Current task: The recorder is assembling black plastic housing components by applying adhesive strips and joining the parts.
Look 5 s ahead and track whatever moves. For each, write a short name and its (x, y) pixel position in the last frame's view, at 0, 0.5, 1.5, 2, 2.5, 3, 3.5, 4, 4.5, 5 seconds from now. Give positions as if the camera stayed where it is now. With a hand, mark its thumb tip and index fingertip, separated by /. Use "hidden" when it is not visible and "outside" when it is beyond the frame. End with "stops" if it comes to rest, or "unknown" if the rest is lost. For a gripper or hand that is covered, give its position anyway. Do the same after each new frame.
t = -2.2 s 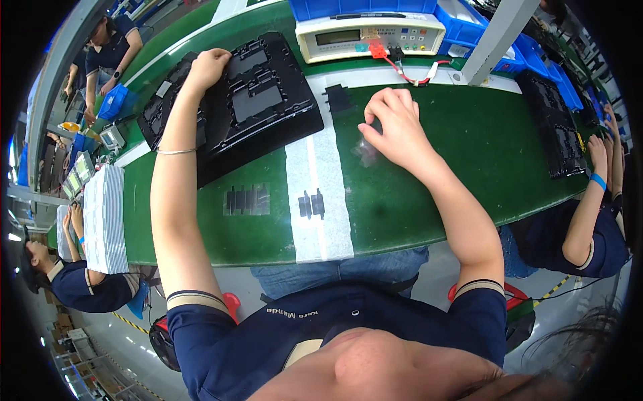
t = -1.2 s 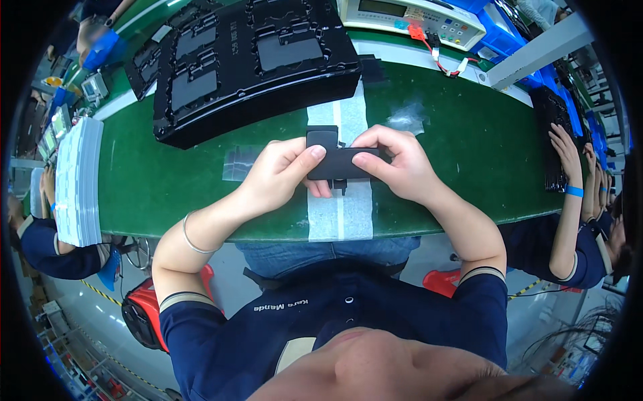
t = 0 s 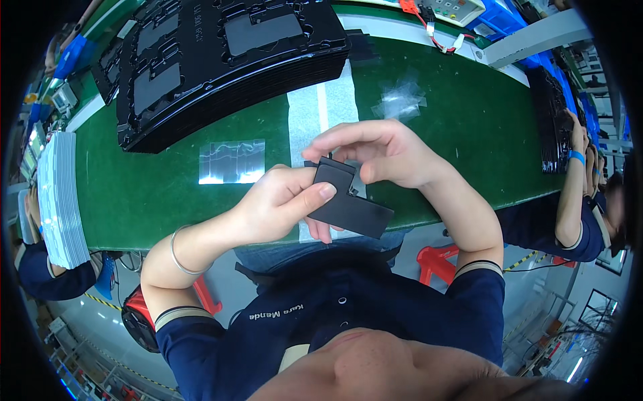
black L-shaped battery: (345, 204) (333, 184) (379, 147) (378, 178) (374, 189) (373, 191) stops
black tabbed adhesive strip: hidden hidden (328, 171) (332, 174) (333, 180) stops
left hand: (331, 185)/(331, 211) (320, 175)/(327, 194) (319, 190)/(323, 163) (307, 217)/(318, 192) (304, 212)/(314, 199) stops
right hand: (353, 177)/(317, 148) (368, 191)/(316, 122) (380, 156)/(381, 139) (386, 215)/(371, 163) (384, 223)/(363, 177) (384, 227)/(362, 180) stops

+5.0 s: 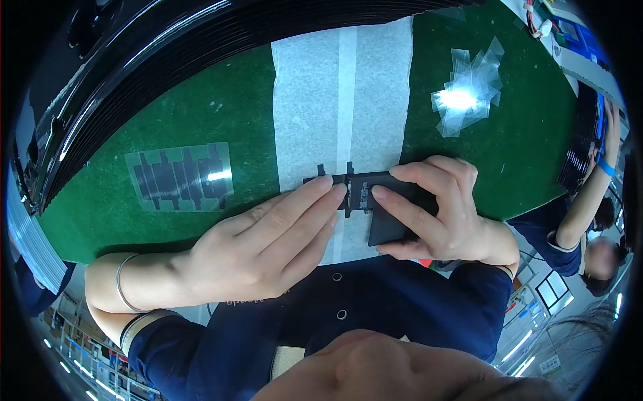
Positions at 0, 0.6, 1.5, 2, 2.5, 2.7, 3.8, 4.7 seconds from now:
black L-shaped battery: (389, 205) (386, 205) (324, 295) (325, 304) (337, 299) (334, 294) (326, 284) (325, 296)
black tabbed adhesive strip: (344, 189) (342, 187) (347, 272) (350, 284) (366, 288) (361, 289) (340, 258) (324, 279)
black tabbed adhesive strip: (316, 178) (316, 190) (353, 339) (367, 225) (380, 304) stops
left hand: (300, 230)/(312, 219) (296, 234)/(313, 221) (297, 291)/(225, 235) (302, 303)/(255, 261) (326, 304)/(298, 307) (336, 297)/(337, 304) (312, 285)/(277, 223) (311, 275)/(253, 262)
right hand: (392, 247)/(383, 193) (387, 244)/(374, 203) (354, 284)/(373, 267) (391, 190)/(400, 199) (354, 284)/(369, 277) (354, 283)/(368, 282) (356, 282)/(381, 267) (350, 332)/(368, 297)

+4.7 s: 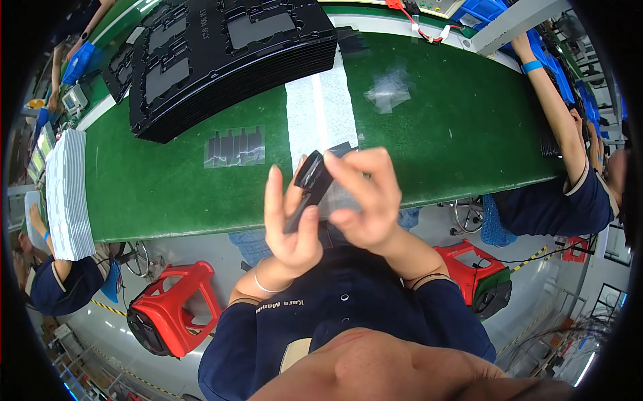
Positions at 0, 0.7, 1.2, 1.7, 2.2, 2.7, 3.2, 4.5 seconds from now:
black L-shaped battery: (312, 190) (311, 193) (307, 195) (305, 194) (303, 193) (298, 189) (303, 190) (295, 193)
black tabbed adhesive strip: (308, 167) (337, 160) (334, 167) (329, 170) (321, 165) (311, 158) (319, 159) (329, 173)
left hand: (310, 208)/(270, 167) (293, 201)/(304, 183) (289, 196)/(301, 182) (289, 196)/(299, 180) (290, 197)/(297, 179) (283, 194)/(292, 172) (286, 193)/(299, 173) (283, 196)/(291, 176)
right hand: (330, 209)/(330, 158) (331, 180)/(332, 170) (323, 201)/(319, 166) (345, 158)/(339, 164) (337, 165)/(332, 162) (331, 160)/(327, 159) (332, 150)/(327, 163) (345, 187)/(336, 151)

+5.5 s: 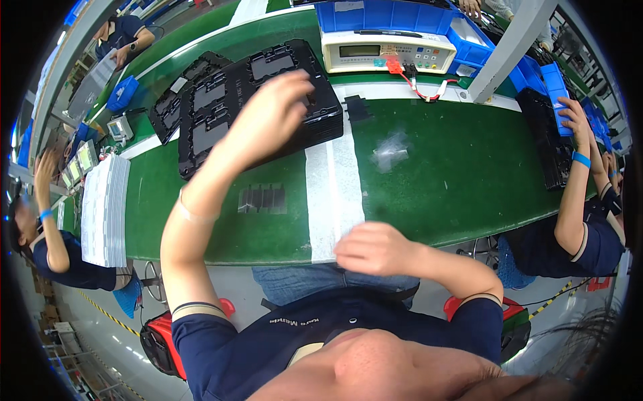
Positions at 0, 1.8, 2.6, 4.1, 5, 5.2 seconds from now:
black L-shaped battery: (209, 94) (209, 94) (199, 93) (329, 222) (329, 209) (324, 202)
left hand: (292, 112)/(307, 89) (266, 153)/(262, 136) (178, 89)/(175, 89) (318, 213)/(308, 219) (317, 204)/(318, 207) (312, 201)/(322, 192)
right hand: (350, 258)/(346, 253) (387, 153)/(393, 139) (380, 146)/(381, 134) (328, 193)/(330, 194) (324, 200)/(307, 170) (329, 193)/(312, 155)

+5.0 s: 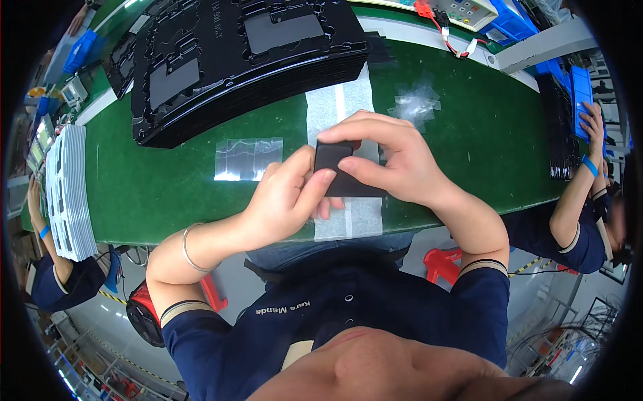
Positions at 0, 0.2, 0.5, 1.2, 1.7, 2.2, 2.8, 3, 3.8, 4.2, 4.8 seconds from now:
black L-shaped battery: (344, 175) (338, 166) (338, 168) (383, 161) (388, 176) (384, 184) (385, 184) (385, 184) (383, 181) (387, 161) (332, 225)
black tabbed adhesive strip: hidden hidden hidden (343, 165) (347, 174) (347, 175) (348, 175) (349, 174) (348, 173) (361, 145) (347, 184)
left hand: (331, 171)/(328, 172) (324, 166)/(336, 153) (325, 168)/(335, 156) (321, 218)/(337, 175) (314, 217)/(332, 181) (316, 212)/(331, 187) (319, 210)/(332, 186) (318, 209)/(332, 186) (318, 210)/(333, 184) (311, 216)/(320, 197) (324, 227)/(291, 181)
right hand: (343, 169)/(325, 127) (351, 159)/(334, 106) (351, 164)/(333, 121) (395, 209)/(385, 172) (400, 210)/(375, 163) (394, 215)/(371, 171) (395, 214)/(373, 171) (397, 214)/(373, 170) (397, 214)/(371, 175) (389, 178)/(385, 138) (363, 212)/(382, 179)

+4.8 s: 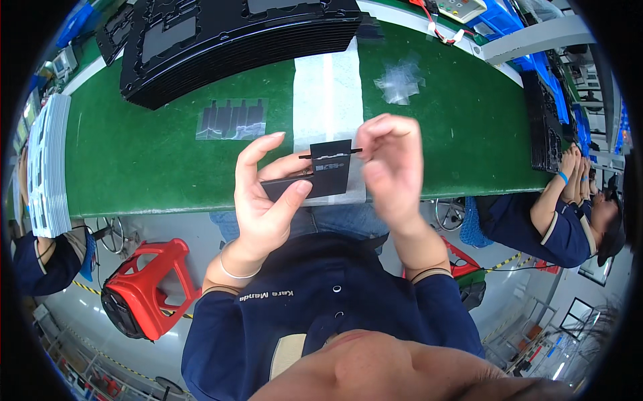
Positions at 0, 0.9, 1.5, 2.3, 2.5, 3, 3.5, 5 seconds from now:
black L-shaped battery: (316, 179) (328, 183) (343, 173) (329, 173) (332, 177) (331, 183) (322, 166) (315, 162)
black tabbed adhesive strip: (331, 149) (352, 160) (361, 177) (339, 142) (340, 151) (350, 167) (328, 142) (345, 138)
left hand: (307, 186)/(275, 137) (325, 183)/(298, 140) (342, 176)/(336, 166) (324, 179)/(295, 117) (322, 185)/(294, 127) (331, 191)/(312, 156) (316, 183)/(285, 144) (300, 165)/(320, 157)
right hand: (350, 168)/(370, 134) (345, 184)/(353, 169) (348, 182)/(361, 168) (346, 169)/(359, 147) (349, 161)/(367, 134) (358, 165)/(374, 154) (328, 185)/(344, 136) (335, 175)/(344, 135)

